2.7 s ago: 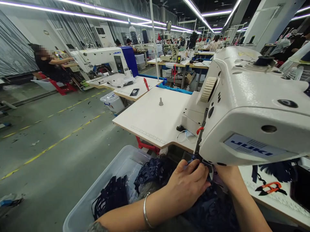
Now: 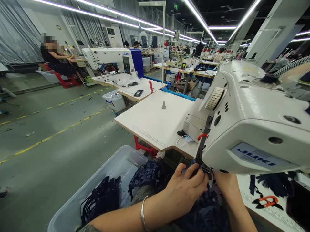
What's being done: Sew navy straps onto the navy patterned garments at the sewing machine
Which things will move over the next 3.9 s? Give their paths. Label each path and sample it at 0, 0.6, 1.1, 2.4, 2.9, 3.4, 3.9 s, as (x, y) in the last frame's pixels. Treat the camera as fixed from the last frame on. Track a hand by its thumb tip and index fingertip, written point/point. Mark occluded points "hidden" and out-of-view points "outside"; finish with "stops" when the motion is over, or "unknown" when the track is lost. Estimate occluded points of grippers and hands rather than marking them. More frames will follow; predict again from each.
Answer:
navy patterned garment: (206, 209) (202, 210) (210, 219) (204, 212) (207, 211) (219, 214) (214, 212)
left hand: (203, 187)/(206, 176) (203, 190)/(209, 177) (214, 222)/(197, 223) (205, 187)/(208, 177) (207, 186)/(207, 175) (223, 210)/(209, 177) (199, 198)/(200, 174)
right hand: (208, 160)/(203, 154) (210, 191)/(206, 195) (215, 206)/(209, 201) (213, 168)/(216, 174) (216, 172)/(216, 174) unknown

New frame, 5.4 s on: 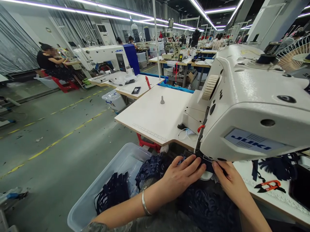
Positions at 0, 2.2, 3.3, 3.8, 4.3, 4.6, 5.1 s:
navy patterned garment: (201, 197) (99, 221) hidden hidden hidden hidden hidden
navy patterned garment: hidden (184, 172) (219, 207) (226, 206) (213, 211) (200, 210) (199, 212)
left hand: (193, 174)/(204, 167) (123, 210)/(123, 205) (178, 178)/(165, 181) (128, 161)/(126, 165) (166, 147)/(163, 144) (204, 178)/(201, 181) (199, 187)/(201, 186)

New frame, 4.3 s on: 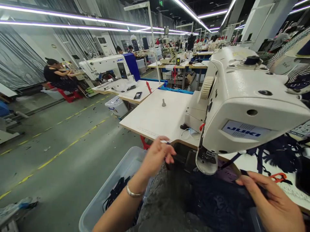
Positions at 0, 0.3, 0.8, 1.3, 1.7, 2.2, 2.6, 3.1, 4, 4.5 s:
navy patterned garment: (220, 203) (208, 203) (207, 205) (211, 206) (208, 207) (205, 200) (208, 206) (210, 209) (217, 212) (210, 199)
left hand: (171, 144)/(168, 142) (208, 171)/(207, 174) (205, 180)/(206, 179) (212, 185)/(212, 180) (206, 187)/(205, 190) (203, 184)/(200, 183) (206, 189)/(207, 190) (206, 192)/(203, 197) (218, 199)/(215, 192) (211, 168)/(205, 162)
right hand: (243, 180)/(244, 173) (217, 180)/(213, 174) (216, 183)/(208, 168) (222, 177)/(219, 173) (214, 194)/(208, 189) (210, 187)/(208, 189) (212, 185)/(207, 186) (211, 191)/(210, 187) (221, 199)/(224, 201) (214, 166)/(215, 164)

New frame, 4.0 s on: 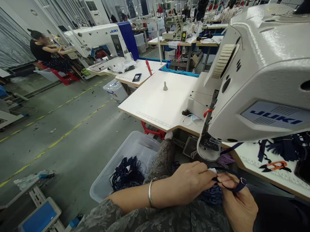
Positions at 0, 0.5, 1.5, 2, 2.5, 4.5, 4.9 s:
navy patterned garment: (212, 193) (208, 183) (214, 185) (216, 184) (215, 181) (210, 185) (207, 180)
left hand: (217, 185)/(213, 177) (213, 156)/(207, 149) (215, 163)/(215, 150) (216, 161)/(214, 147) (216, 162)/(214, 147) (162, 161)/(161, 155) (193, 171)/(194, 180)
right hand: (219, 183)/(222, 186) (215, 153)/(216, 151) (218, 139)/(215, 142) (216, 136)/(214, 130) (216, 136)/(213, 132) (207, 172)/(208, 172) (217, 175)/(211, 172)

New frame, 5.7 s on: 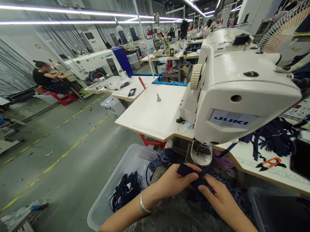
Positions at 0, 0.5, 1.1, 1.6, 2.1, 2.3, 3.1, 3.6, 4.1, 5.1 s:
navy patterned garment: (203, 187) (211, 187) (206, 187) (206, 185) (206, 184) (207, 184) (206, 183) (212, 184) (208, 182) (208, 180)
left hand: (199, 176)/(200, 173) (205, 173)/(208, 160) (199, 171)/(205, 159) (200, 168)/(204, 156) (200, 167)/(204, 155) (200, 167)/(204, 155) (200, 166)/(202, 154) (187, 159)/(189, 160) (191, 166)/(204, 163) (192, 163)/(202, 154)
right hand: (198, 186)/(192, 177) (210, 155)/(214, 161) (214, 156)/(208, 147) (212, 152)/(206, 146) (212, 150)/(206, 146) (211, 150)/(206, 146) (215, 159)/(212, 155) (249, 187)/(246, 186) (206, 153)/(208, 155) (210, 147)/(215, 151)

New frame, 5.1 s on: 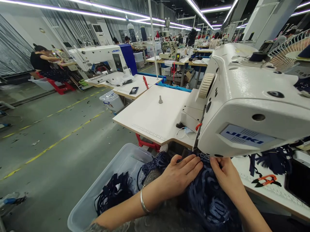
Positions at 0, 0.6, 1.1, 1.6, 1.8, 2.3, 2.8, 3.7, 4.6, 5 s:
navy patterned garment: (206, 192) (206, 192) (205, 191) (205, 193) (212, 199) (213, 199) (214, 199) (214, 201) (207, 195) (206, 196)
orange thread snips: (266, 180) (266, 180) (266, 180) (266, 180) (266, 180) hidden hidden (213, 170) hidden hidden
navy strap: hidden hidden hidden hidden hidden hidden (253, 169) (237, 169) (240, 161) (241, 161)
left hand: (191, 173)/(202, 165) (191, 174)/(202, 165) (189, 170)/(199, 163) (193, 174)/(202, 165) (196, 179)/(199, 174) (199, 226)/(208, 168) (206, 176)/(205, 162) (208, 175)/(206, 161) (202, 177)/(208, 172) (201, 179)/(210, 174)
right hand: (211, 157)/(214, 162) (210, 157)/(213, 161) (210, 156)/(212, 161) (213, 158)/(211, 154) (216, 161)/(215, 161) (250, 157)/(254, 158) (248, 163)/(246, 166) (251, 166)/(255, 169) (219, 158)/(218, 157) (212, 161)/(213, 157)

